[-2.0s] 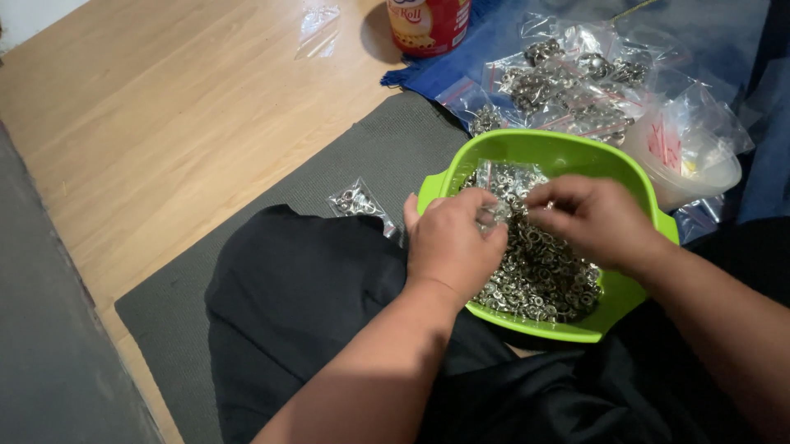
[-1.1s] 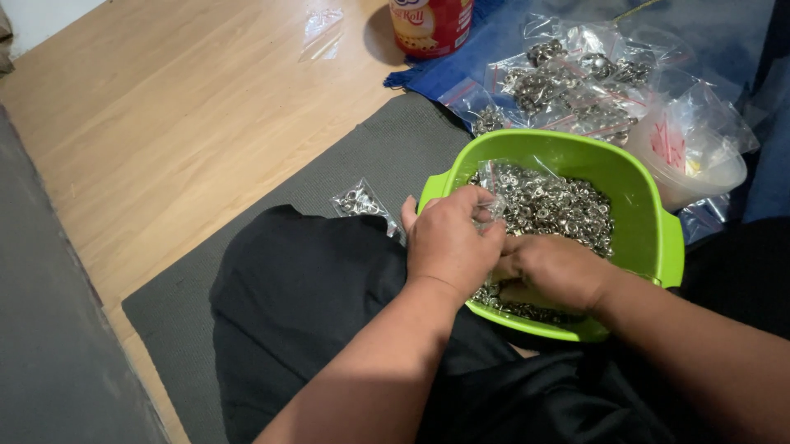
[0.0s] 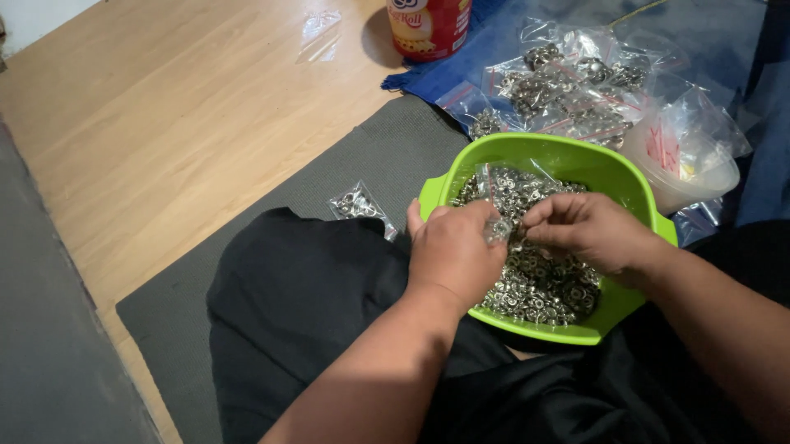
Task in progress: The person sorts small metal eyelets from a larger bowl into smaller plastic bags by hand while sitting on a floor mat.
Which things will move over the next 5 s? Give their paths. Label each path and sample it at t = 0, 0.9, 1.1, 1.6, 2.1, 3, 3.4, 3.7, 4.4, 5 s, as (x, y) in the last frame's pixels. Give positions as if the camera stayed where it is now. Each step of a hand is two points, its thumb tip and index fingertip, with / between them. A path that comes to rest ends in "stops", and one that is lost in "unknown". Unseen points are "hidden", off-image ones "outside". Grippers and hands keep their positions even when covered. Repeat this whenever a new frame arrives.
small clear plastic bag: (499, 228) (496, 224) (496, 224) (496, 222) (495, 223) (497, 224) (499, 225) (500, 226) (496, 226) (492, 213)
right hand: (530, 238)/(528, 230) (531, 289)/(527, 273) (533, 286)/(526, 273) (554, 267)/(540, 261) (527, 276)/(519, 270) (507, 257)/(524, 252) (508, 248)/(524, 257) (519, 251)/(532, 246) (512, 221)/(502, 217) (511, 250)/(503, 242)

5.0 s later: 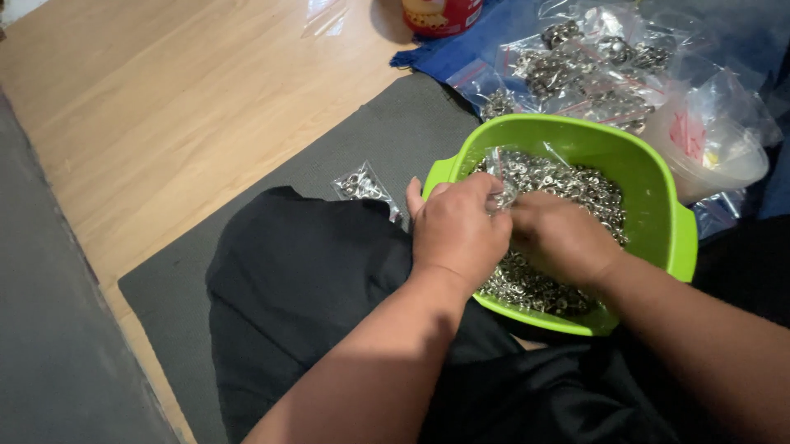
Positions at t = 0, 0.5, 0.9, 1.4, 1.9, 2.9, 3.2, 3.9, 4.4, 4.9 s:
right hand: (517, 237)/(509, 229) (513, 242)/(523, 241) (536, 223)/(529, 220) (480, 264)/(482, 253) (565, 224)/(549, 212) (577, 207)/(568, 198) (570, 236)/(566, 220) (594, 203)/(559, 214) (559, 221)/(552, 201) (565, 221)/(560, 217)

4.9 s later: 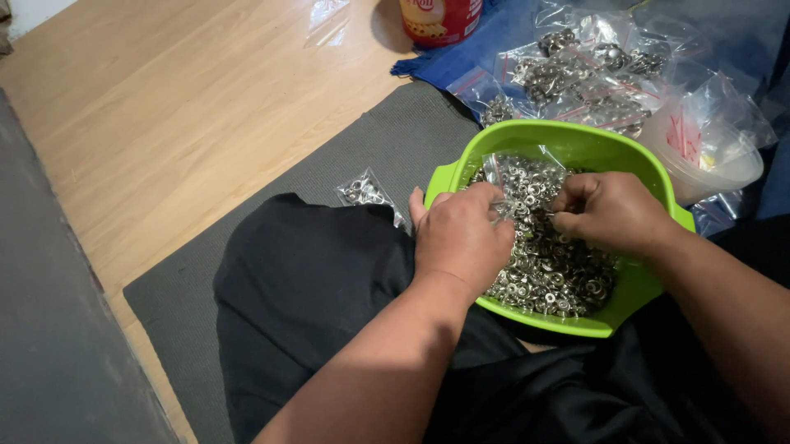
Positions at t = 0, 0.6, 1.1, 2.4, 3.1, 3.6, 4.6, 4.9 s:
clear zip bag of eyelets with red seal: (522, 174) (522, 174) (522, 174) (558, 202) hidden hidden hidden hidden
right hand: (566, 225)/(561, 221) (539, 203)/(528, 193) (553, 213)/(544, 197) (596, 220)/(611, 238) (543, 222)/(535, 213) (534, 223)/(529, 212) (515, 226)/(506, 221) (538, 234)/(528, 220)

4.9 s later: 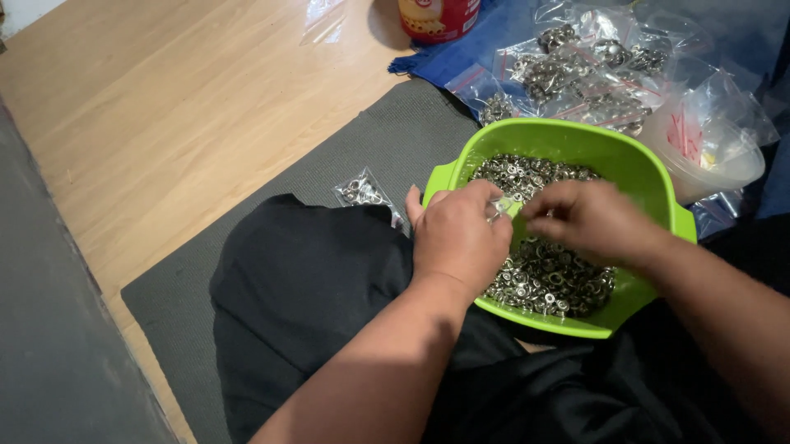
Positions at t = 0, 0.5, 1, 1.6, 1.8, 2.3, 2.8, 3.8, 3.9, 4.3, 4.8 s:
right hand: (539, 233)/(528, 219) (524, 242)/(501, 231) (552, 214)/(547, 199) (580, 205)/(570, 184) (572, 200)/(570, 186) (597, 196)/(581, 163) (565, 206)/(558, 198) (566, 226)/(562, 213) (558, 232)/(554, 216) (568, 201)/(571, 204) (571, 203)/(564, 198)

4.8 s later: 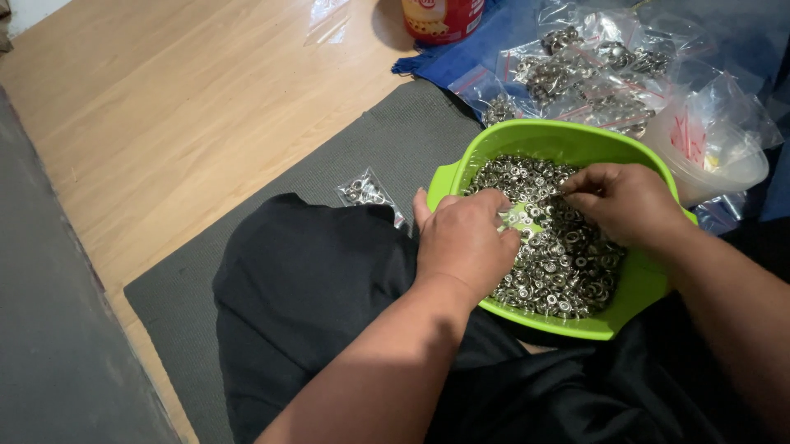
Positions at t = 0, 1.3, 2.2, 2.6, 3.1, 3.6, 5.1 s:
right hand: (573, 204)/(565, 199) (528, 204)/(518, 195) (516, 213)/(513, 202) (556, 213)/(545, 166) (561, 242)/(536, 239) (577, 200)/(568, 197) (518, 223)/(508, 217)

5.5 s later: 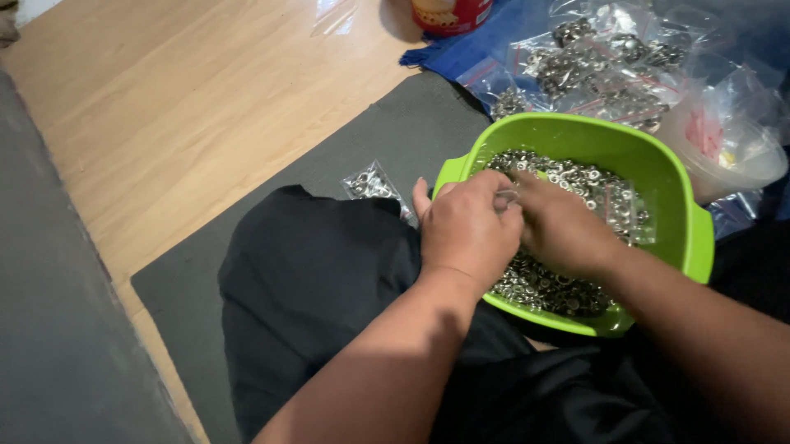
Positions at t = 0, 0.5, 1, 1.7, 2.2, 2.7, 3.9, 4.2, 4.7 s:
left hand: (513, 208)/(510, 198) (506, 214)/(505, 197) (508, 214)/(507, 199) (513, 213)/(508, 196) (510, 215)/(505, 195) (516, 216)/(507, 199) (505, 229)/(504, 201) (507, 220)/(505, 197) (503, 205)/(500, 188)
right hand: (511, 223)/(495, 190) (573, 205)/(560, 194) (557, 219)/(552, 204) (526, 198)/(501, 164) (543, 242)/(530, 233) (525, 253)/(516, 248) (528, 206)/(525, 197) (530, 192)/(520, 190) (494, 274)/(503, 261)

